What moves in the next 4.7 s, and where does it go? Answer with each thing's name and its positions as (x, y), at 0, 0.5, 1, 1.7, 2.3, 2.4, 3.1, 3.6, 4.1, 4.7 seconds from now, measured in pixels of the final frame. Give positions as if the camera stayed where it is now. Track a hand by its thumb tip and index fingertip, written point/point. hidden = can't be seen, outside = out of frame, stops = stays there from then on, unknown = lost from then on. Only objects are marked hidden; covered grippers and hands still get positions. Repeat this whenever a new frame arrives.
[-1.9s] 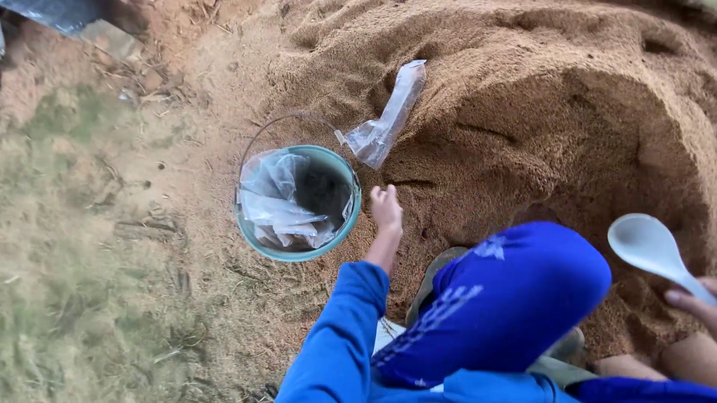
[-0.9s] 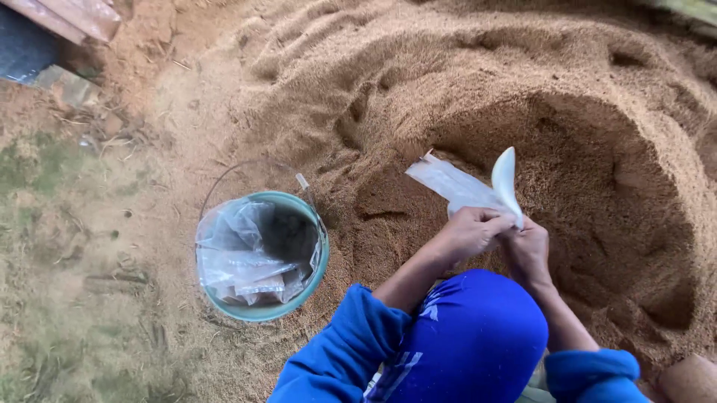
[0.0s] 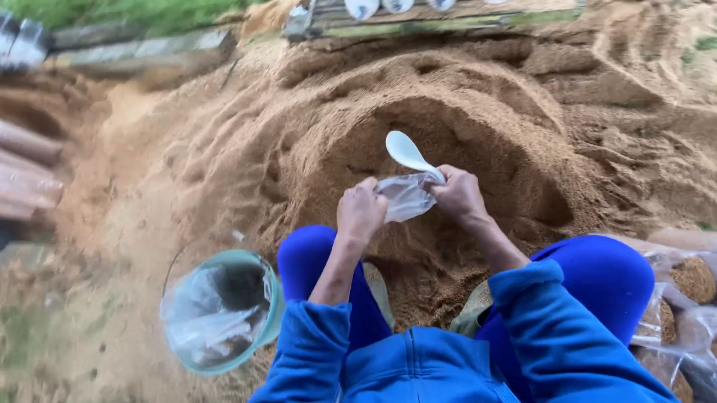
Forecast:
clear plastic bag: (404, 197) (406, 213) (402, 228) (404, 226) (403, 209) (411, 208) (417, 209) (415, 218) (409, 222) (401, 222)
white plastic scoop: (410, 156) (412, 175) (385, 206) (458, 189) (455, 203) (446, 205) (449, 177) (448, 182) (428, 199) (411, 228)
left hand: (379, 198)/(377, 199) (387, 210)/(384, 211) (373, 196)/(369, 196) (373, 214)/(371, 221) (384, 208)/(387, 208) (390, 209)/(392, 210) (398, 201)/(398, 203) (400, 199)/(401, 199) (399, 202)/(399, 200) (395, 227)/(385, 198)
right hand: (422, 191)/(426, 185) (421, 206)/(429, 201) (404, 230)/(412, 227) (470, 205)/(463, 213) (462, 215)/(459, 214) (452, 210)/(448, 209) (471, 192)/(469, 190) (476, 200)/(472, 196) (455, 209)/(456, 209) (430, 235)/(434, 231)

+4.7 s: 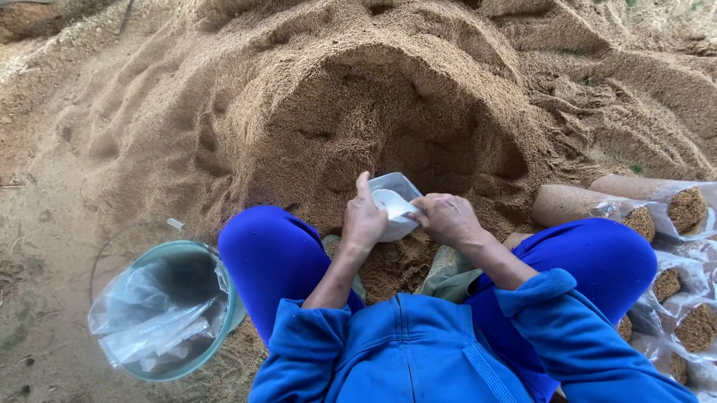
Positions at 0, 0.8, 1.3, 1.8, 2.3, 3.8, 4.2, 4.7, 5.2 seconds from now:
clear plastic bag: (394, 207) (387, 199) (388, 191) (393, 185) (394, 193) (315, 148) (302, 142) (311, 144) (315, 142)
white plastic scoop: (393, 206) (436, 140) (449, 158) (419, 171) (431, 144) (374, 228) (376, 197) (370, 207) (311, 243)
left hand: (380, 208)/(365, 175) (354, 200)/(361, 200) (363, 195)/(364, 194) (366, 195)/(370, 182) (370, 194)/(369, 174) (284, 177)/(266, 145) (274, 179)/(253, 150) (281, 174)/(259, 146) (289, 171)/(266, 145)
right hand: (415, 213)/(417, 208) (459, 161)/(456, 161) (462, 178)/(460, 181) (424, 176)/(422, 173) (453, 161)/(452, 156) (393, 228)/(393, 233) (400, 199)/(398, 213) (379, 209)/(385, 220) (329, 238)/(336, 248)

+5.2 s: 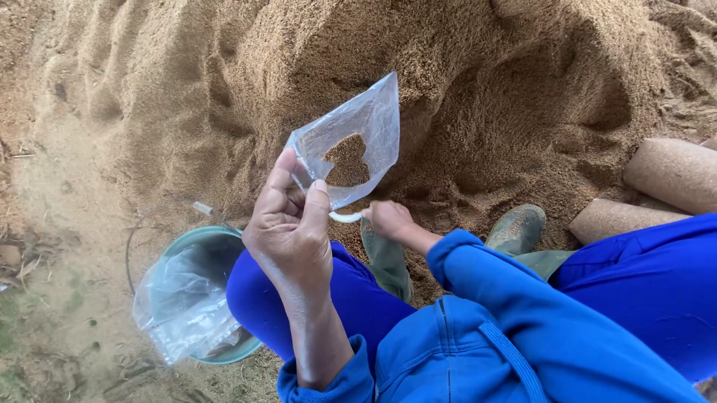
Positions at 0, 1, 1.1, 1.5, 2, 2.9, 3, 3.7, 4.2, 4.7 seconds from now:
clear plastic bag: (350, 142) (370, 158) (383, 159) (416, 178) (468, 173) (455, 174) (453, 177) (449, 182) (444, 170) (449, 159)
white plastic scoop: (347, 216) (419, 162) (435, 149) (448, 191) (481, 163) (507, 112) (519, 107) (487, 130) (523, 155) (491, 142)
left hand: (316, 189)/(280, 154) (332, 195)/(307, 156) (345, 197)/(324, 156) (383, 211)/(383, 173) (425, 203)/(440, 176) (426, 192)/(426, 156) (427, 192)/(421, 149) (430, 195)/(421, 152) (420, 188)/(413, 150) (425, 176)/(418, 144)
right hand: (367, 210)/(375, 219) (437, 158)/(448, 167) (450, 147)/(459, 158) (473, 192)/(471, 201) (484, 168)/(484, 172) (531, 141)/(528, 145) (543, 138)/(540, 142) (533, 163)/(528, 175) (536, 173)/(539, 175) (493, 150)/(489, 146)

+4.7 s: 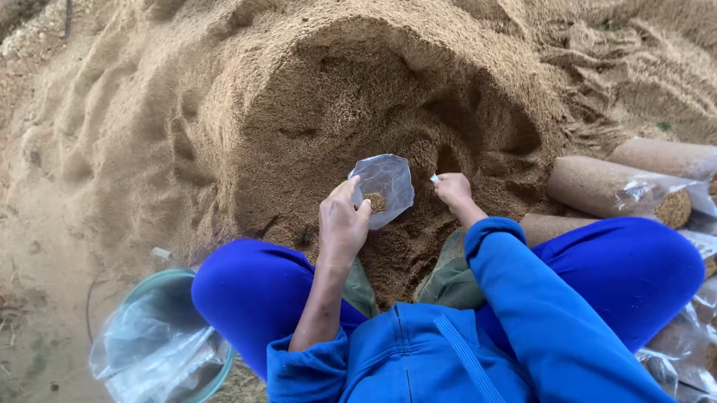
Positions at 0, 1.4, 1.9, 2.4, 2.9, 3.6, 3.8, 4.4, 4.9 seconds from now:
white plastic scoop: (434, 178) (447, 145) (428, 186) (423, 173) (429, 151) (449, 137) (472, 164) (417, 184) (432, 159)
left hand: (363, 205)/(355, 179) (355, 206)/(351, 177) (346, 210)/(345, 177) (352, 210)/(350, 179) (360, 201)/(356, 173) (356, 209)/(351, 178) (356, 210)/(353, 178) (353, 204)/(352, 177) (351, 202)/(355, 175)
right hand: (436, 184)/(433, 181) (468, 168)/(463, 168) (436, 200)/(436, 195) (433, 186)/(432, 179) (458, 181)/(454, 166) (470, 169)/(465, 163) (486, 183)/(480, 177) (424, 190)/(422, 185) (452, 184)/(451, 172)

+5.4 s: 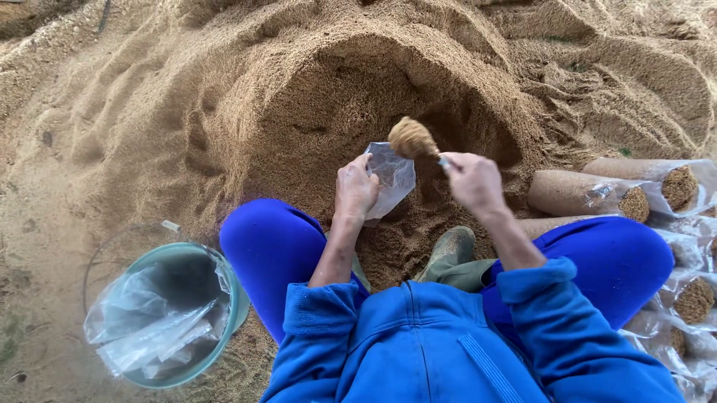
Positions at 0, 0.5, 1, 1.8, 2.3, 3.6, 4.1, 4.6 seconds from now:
clear plastic bag: (389, 179) (391, 173) (388, 167) (389, 168) (389, 167) (396, 165) (386, 169) (397, 184)
white plastic scoop: (419, 143) (446, 144) (410, 214) (418, 154) (427, 123) (391, 133) (384, 141) (397, 157)
left hand: (370, 179)/(374, 158) (367, 178)/(375, 158) (359, 177)/(372, 163) (366, 177)/(371, 159) (367, 173)/(367, 149) (371, 167)/(376, 155) (360, 165)/(361, 153) (380, 180)/(377, 166)
right hand: (447, 169)/(442, 158) (461, 170)/(455, 165) (432, 214)/(432, 220) (432, 171)/(431, 168) (458, 143)/(452, 136) (410, 162)/(412, 162) (411, 161)/(419, 165) (418, 171)/(427, 177)

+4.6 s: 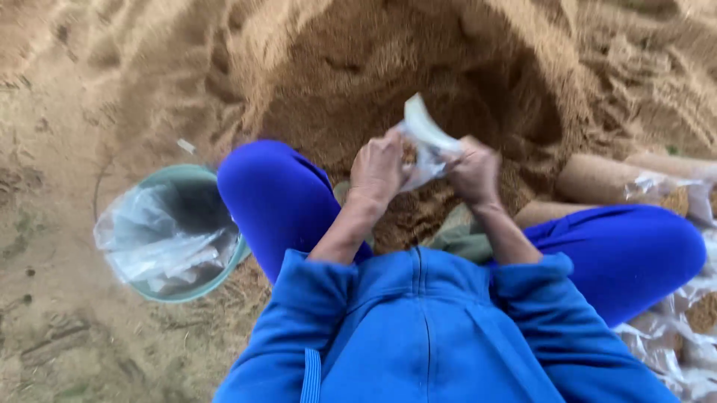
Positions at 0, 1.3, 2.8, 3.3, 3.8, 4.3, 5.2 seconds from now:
clear plastic bag: (418, 157) (416, 151) (400, 150) (401, 150) (397, 152) (397, 157) (402, 150)
white plastic scoop: (425, 127) (436, 112) (437, 161) (437, 140) (450, 115) (444, 122) (498, 156)
left hand: (400, 150)/(399, 133) (377, 158)/(376, 161) (376, 151)/(365, 161) (374, 147)/(363, 156) (370, 146)/(364, 151) (374, 144)/(372, 146) (377, 147)/(369, 152)
right hand: (444, 147)/(453, 155) (456, 144)/(452, 153) (446, 178)/(446, 179) (440, 146)/(439, 146) (471, 146)/(468, 141) (473, 151)/(465, 148) (500, 180)/(495, 177)

